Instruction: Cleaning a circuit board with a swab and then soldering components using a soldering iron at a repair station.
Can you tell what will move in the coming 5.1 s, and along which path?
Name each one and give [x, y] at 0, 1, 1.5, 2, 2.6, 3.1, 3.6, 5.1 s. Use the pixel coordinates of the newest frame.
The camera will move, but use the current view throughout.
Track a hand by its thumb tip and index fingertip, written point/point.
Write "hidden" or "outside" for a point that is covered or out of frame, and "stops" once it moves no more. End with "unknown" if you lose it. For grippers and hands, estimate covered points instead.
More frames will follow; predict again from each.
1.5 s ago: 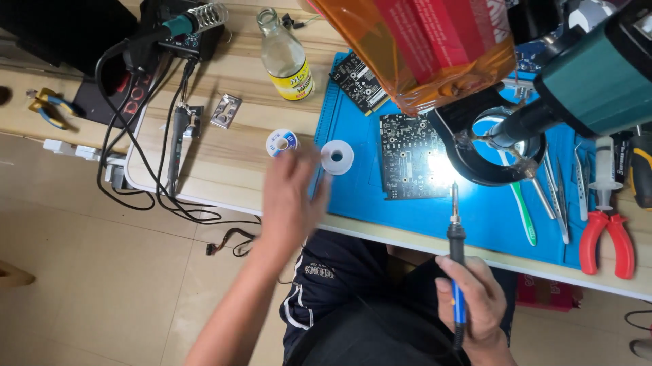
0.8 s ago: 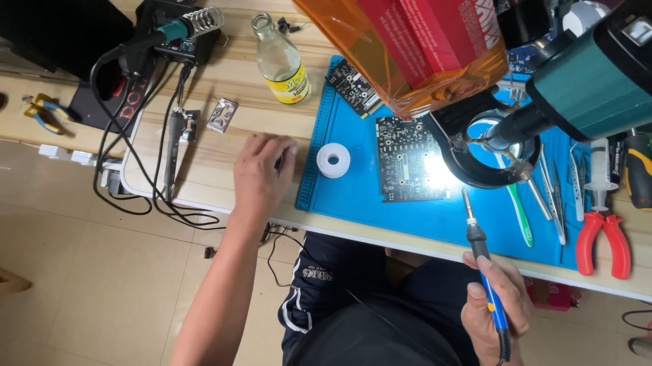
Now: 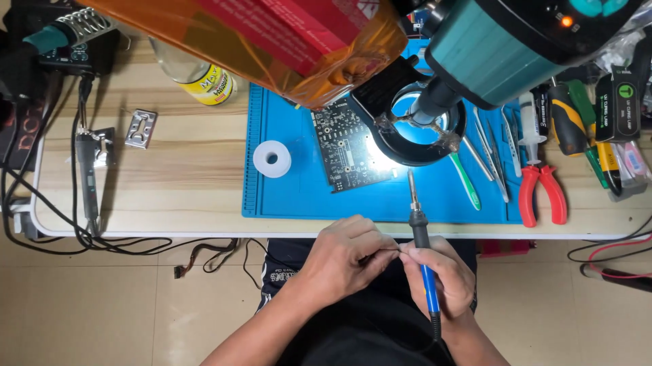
blue-handled soldering iron: [423, 248] [466, 194] [466, 196] [467, 197] [462, 197] [460, 200] [454, 198] [452, 197]
left hand: [397, 252]/[396, 248] [362, 147]/[354, 160] [363, 151]/[360, 155] [363, 145]/[361, 158] [367, 152]/[361, 160] stops
right hand: [400, 258]/[411, 254] [455, 189]/[454, 170] [453, 191]/[455, 174] [455, 191]/[456, 172] [451, 192]/[451, 174] [450, 194]/[447, 178] [444, 193]/[441, 177] [442, 192]/[440, 176]

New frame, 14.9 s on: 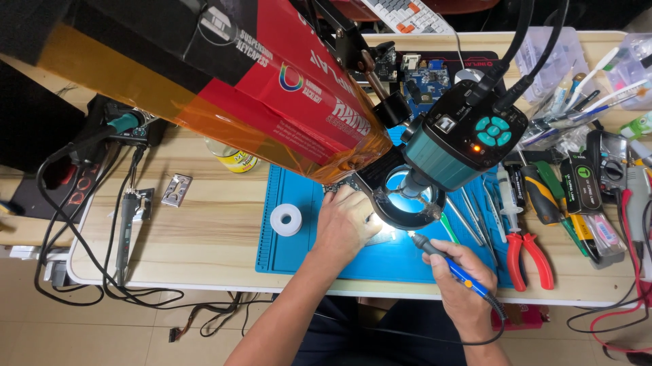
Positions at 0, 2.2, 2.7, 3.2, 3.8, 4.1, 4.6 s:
blue-handled soldering iron: [443, 258] hidden hidden hidden [413, 337] [424, 300] [396, 252]
solder spool with blue label: hidden [226, 237] [222, 237] [209, 241] stops
left hand: [372, 217]/[365, 220] [235, 222]/[231, 223] [242, 225]/[235, 212] [391, 352]/[397, 342] [389, 336]/[392, 328] [308, 224]/[301, 198] [304, 218]/[303, 218]

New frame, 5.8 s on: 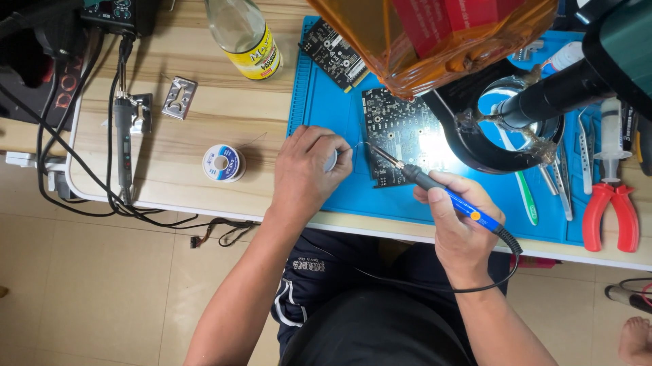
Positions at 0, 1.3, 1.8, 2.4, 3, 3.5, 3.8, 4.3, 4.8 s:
blue-handled soldering iron: [436, 187] [436, 187] [436, 187] [453, 190] [511, 195] [514, 205] stops
plain white wire spool: [329, 160] [329, 160] [328, 160] [328, 159] [394, 163] [407, 160] [415, 158] stops
left hand: [339, 147]/[344, 149] [340, 147]/[343, 149] [340, 147]/[343, 149] [341, 147]/[343, 148] [413, 146]/[408, 152] [426, 151]/[417, 155] [422, 150]/[416, 155] stops
right hand: [434, 187]/[430, 171] [434, 188]/[431, 171] [435, 187]/[430, 171] [458, 190]/[452, 174] [512, 193]/[509, 180] [516, 197]/[510, 187] [513, 197]/[509, 184] stops

